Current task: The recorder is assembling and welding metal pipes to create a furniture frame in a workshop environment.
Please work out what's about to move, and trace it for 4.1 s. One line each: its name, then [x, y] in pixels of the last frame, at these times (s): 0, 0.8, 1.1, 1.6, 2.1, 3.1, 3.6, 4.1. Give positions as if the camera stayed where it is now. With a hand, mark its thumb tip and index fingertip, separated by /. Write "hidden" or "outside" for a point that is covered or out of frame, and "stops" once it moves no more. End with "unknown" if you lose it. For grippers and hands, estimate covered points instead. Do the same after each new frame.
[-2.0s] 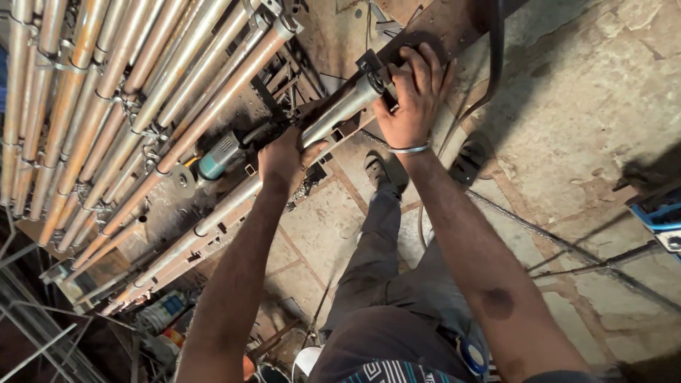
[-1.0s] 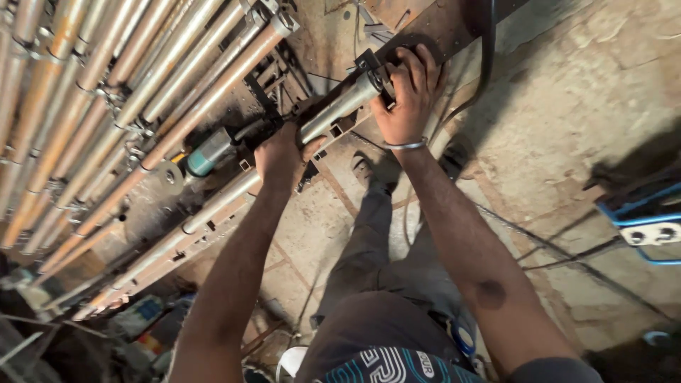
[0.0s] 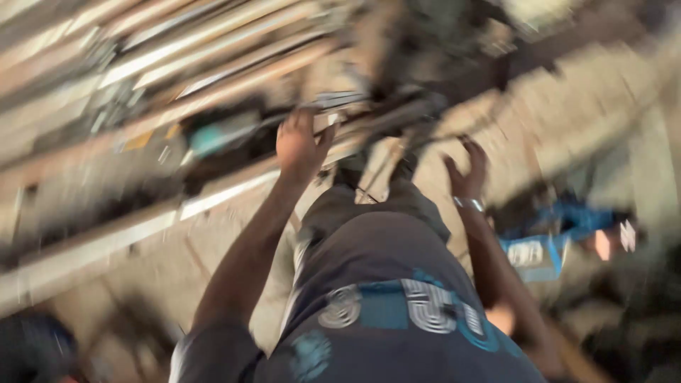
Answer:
teal angle grinder: [218, 138] [223, 111] [286, 27] [657, 70] outside [540, 167] [507, 162] [503, 158]
long steel pipe: [229, 193] [229, 193] [229, 193] [229, 193] [229, 193] [229, 193] [268, 145] [274, 153]
left hand: [330, 118]/[313, 106] [223, 98]/[233, 92] [330, 60]/[312, 28] [491, 151]/[511, 76] [373, 161]/[364, 165] [474, 225]/[490, 177] [409, 107]/[376, 117] [409, 123]/[382, 115]
right hand: [444, 158]/[461, 141] [463, 184]/[479, 163] [476, 123]/[509, 79] outside outside [548, 170]/[539, 161] [502, 167]/[503, 155] [499, 165]/[503, 147]

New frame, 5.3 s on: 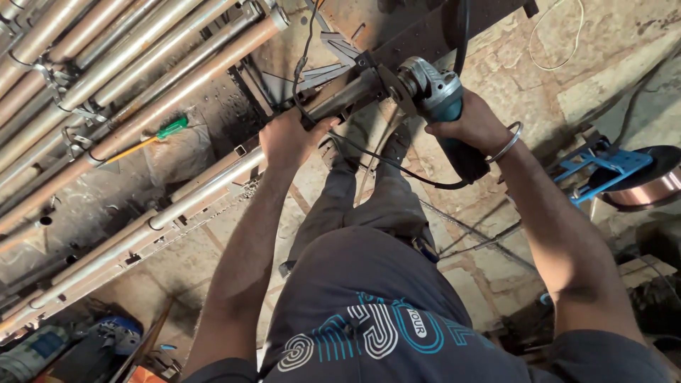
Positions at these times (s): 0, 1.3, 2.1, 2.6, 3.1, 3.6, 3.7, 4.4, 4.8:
teal angle grinder: [445, 112] [443, 100] [435, 98] [447, 112] [430, 118] [477, 129] [474, 124] [391, 76] [105, 156]
left hand: [338, 123]/[308, 109] [340, 124]/[304, 124] [340, 124]/[307, 131] [339, 131]/[305, 134] [333, 137]/[306, 114] [339, 162]/[304, 131] [390, 203]/[378, 161] [386, 161]/[350, 108] [127, 129]/[154, 127]
right hand: [430, 132]/[436, 100] [429, 129]/[436, 111] [418, 126]/[426, 97] [435, 126]/[434, 110] [415, 137]/[422, 103] [467, 137]/[455, 127] [473, 130]/[453, 128] [377, 108]/[386, 82] [296, 171]/[280, 117]

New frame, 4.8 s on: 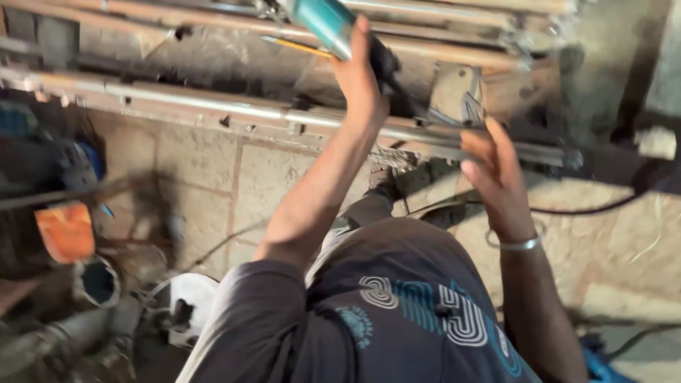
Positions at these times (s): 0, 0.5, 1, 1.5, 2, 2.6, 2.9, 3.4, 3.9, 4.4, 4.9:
teal angle grinder: [332, 27] [259, 59] [248, 52] [310, 72] stops
long steel pipe: [319, 121] [319, 121] [319, 121] [325, 134] [331, 135] [323, 141] [330, 134] [328, 132] [329, 136] [324, 131] [324, 119]
small metal bracket: hidden hidden hidden [549, 204] [553, 184] [552, 189] [555, 188] [552, 192] [552, 187] hidden hidden
left hand: [364, 24]/[363, 39] [283, 44]/[281, 76] [271, 39]/[267, 60] [442, 163]/[441, 137] [438, 166]/[432, 143] [436, 170]/[426, 148] [452, 169]/[440, 143] [456, 170]/[443, 150] [457, 169]/[444, 147] [461, 170]/[444, 149] [457, 163]/[445, 139]
right hand: [461, 169]/[484, 121] [456, 186]/[481, 163] [472, 202]/[496, 182] [543, 192]/[565, 188] [536, 182]/[574, 177] [536, 184]/[566, 180] [540, 185]/[570, 179] [541, 182]/[564, 177] [538, 183]/[561, 177] [537, 188]/[559, 173] [527, 187]/[573, 183]

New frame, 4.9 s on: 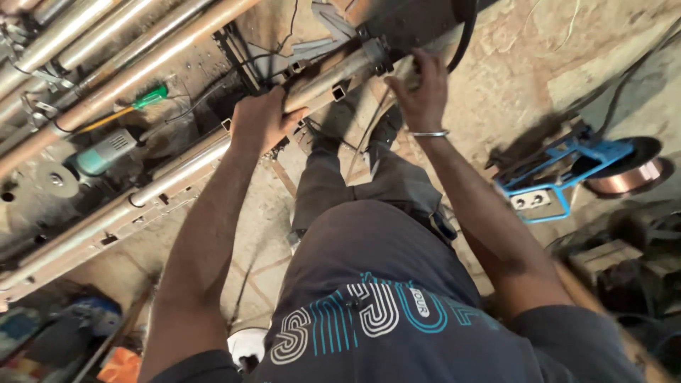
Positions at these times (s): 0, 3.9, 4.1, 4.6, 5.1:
long steel pipe: [194, 167] [245, 214] [253, 211] [290, 197] [313, 216]
left hand: [306, 114]/[282, 103] [479, 45]/[471, 17] [491, 39]/[484, 11] [438, 82]/[428, 70] [416, 149]/[397, 139]
right hand: [383, 79]/[412, 43] outside [500, 2]/outside [538, 88]/[562, 77] unknown

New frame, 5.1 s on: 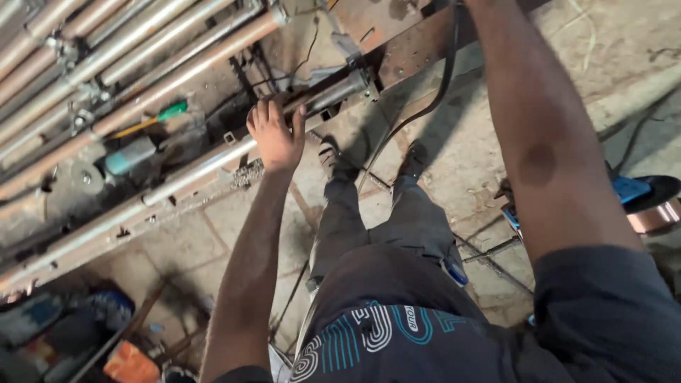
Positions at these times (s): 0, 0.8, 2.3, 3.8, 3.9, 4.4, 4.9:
long steel pipe: [208, 165] [223, 156] stops
MIG welding torch: hidden [534, 134] [441, 158] [431, 159] [433, 158] [432, 157] [467, 153]
left hand: [305, 107]/[287, 95] [329, 107]/[304, 96] [334, 107]/[309, 96] stops

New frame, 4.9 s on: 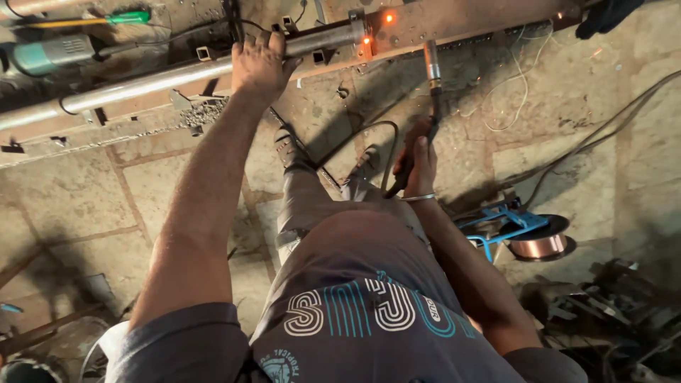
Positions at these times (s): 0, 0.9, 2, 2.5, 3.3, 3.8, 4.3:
long steel pipe: [160, 81] [155, 83] [158, 100] [108, 97] [128, 117] [119, 107] [125, 111]
MIG welding torch: [429, 119] [395, 117] [525, 107] outside outside outside outside
left hand: [302, 59]/[276, 38] [303, 61]/[277, 42] [291, 73]/[282, 44] [237, 85]/[217, 53] [198, 96]/[181, 78] [184, 74]/[170, 70] [187, 74]/[173, 70]
right hand: [423, 138]/[409, 139] [393, 132]/[390, 141] [526, 123]/[502, 128] outside outside outside outside

